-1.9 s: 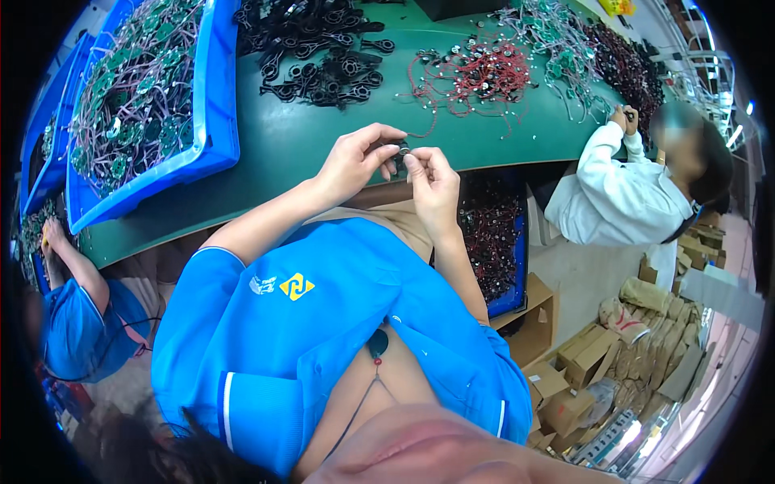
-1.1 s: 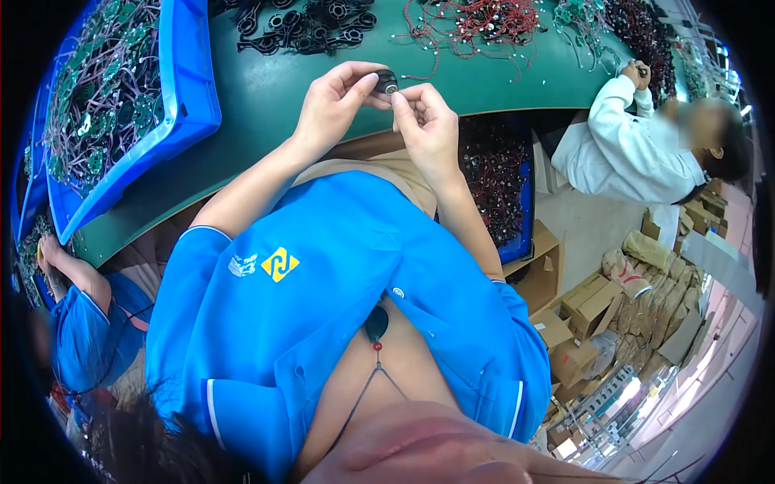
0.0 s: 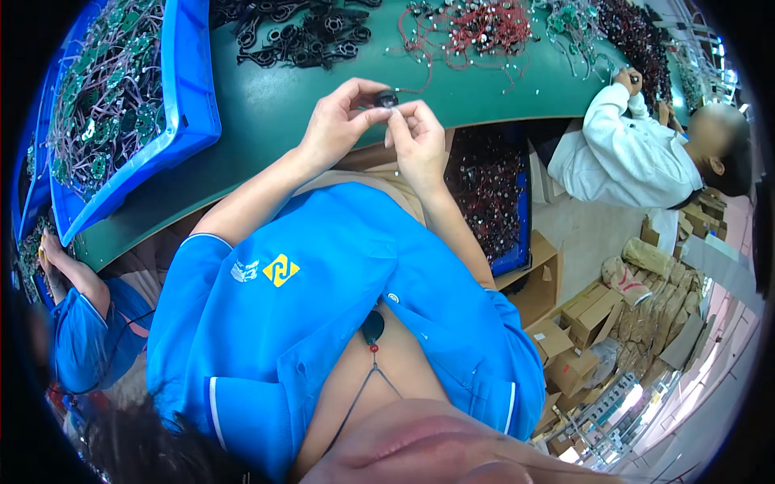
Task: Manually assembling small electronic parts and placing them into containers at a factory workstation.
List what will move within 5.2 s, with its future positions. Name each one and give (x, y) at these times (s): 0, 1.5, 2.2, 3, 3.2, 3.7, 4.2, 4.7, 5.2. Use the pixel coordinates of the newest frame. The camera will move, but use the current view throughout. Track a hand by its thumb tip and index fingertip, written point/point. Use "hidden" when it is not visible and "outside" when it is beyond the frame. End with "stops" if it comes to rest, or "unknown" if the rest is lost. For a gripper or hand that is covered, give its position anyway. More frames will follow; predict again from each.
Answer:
black plastic ring holder: (385, 98) (375, 97) (374, 64) (385, 80) (387, 81) (379, 75) stops
small round component with red wire: (389, 104) (383, 105) (373, 59) (400, 85) (403, 87) (375, 69) stops
small round component with red wire: hidden hidden hidden outside outside outside (377, 51) (368, 78) (389, 95)
left hand: (381, 110)/(385, 92) (375, 105)/(381, 94) (380, 72)/(377, 47) (388, 80)/(390, 65) (386, 81)/(390, 66) (374, 70)/(377, 51) (369, 66)/(369, 43) (360, 89)/(363, 75) (376, 101)/(381, 97)
right hand: (392, 116)/(391, 122) (384, 117)/(386, 121) outside outside outside outside (399, 35)/(393, 33) (388, 89)/(387, 87) (387, 109)/(384, 110)

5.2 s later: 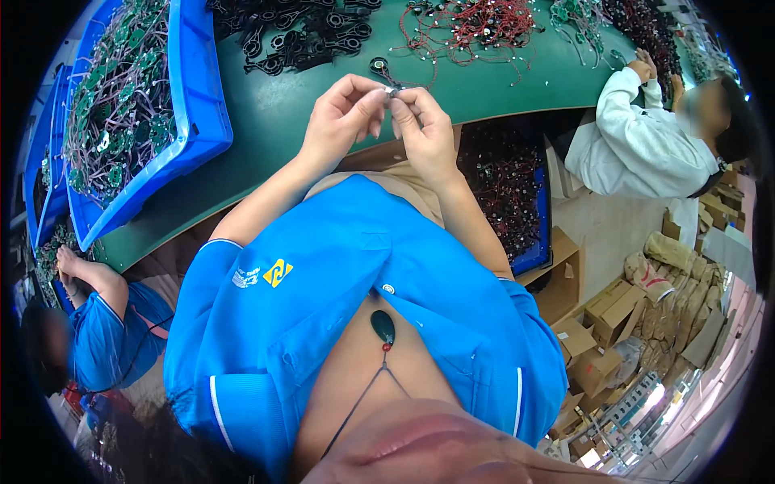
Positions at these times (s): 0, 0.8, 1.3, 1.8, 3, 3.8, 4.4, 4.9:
small round component with red wire: (392, 92) (372, 114) (389, 119) (392, 114) (385, 100) (385, 112) (385, 112) (390, 116)
black plastic ring holder: hidden hidden hidden hidden (382, 93) (381, 103) (381, 105) (385, 113)
left hand: (379, 98)/(384, 94) (369, 106)/(375, 110) (357, 95)/(364, 86) (377, 4)/outside (372, 98)/(384, 82) (380, 115)/(388, 94) (378, 108)/(385, 92) (379, 109)/(393, 97)
right hand: (391, 105)/(388, 106) (380, 126)/(382, 135) (393, 126)/(389, 126) (399, 115)/(394, 121) (387, 110)/(388, 117) (393, 116)/(404, 126) stops

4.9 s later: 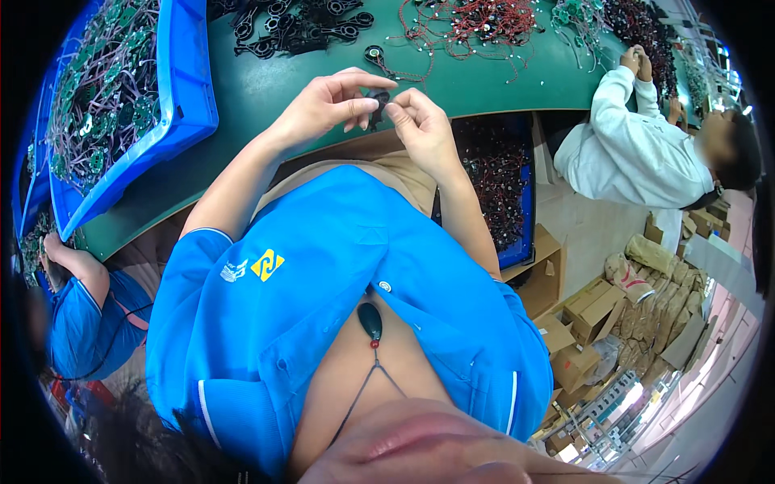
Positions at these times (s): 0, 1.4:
black plastic ring holder: (378, 103) (335, 86)
left hand: (372, 99)/(387, 87) (326, 73)/(335, 69)
right hand: (389, 111)/(392, 118) (551, 17)/(562, 16)

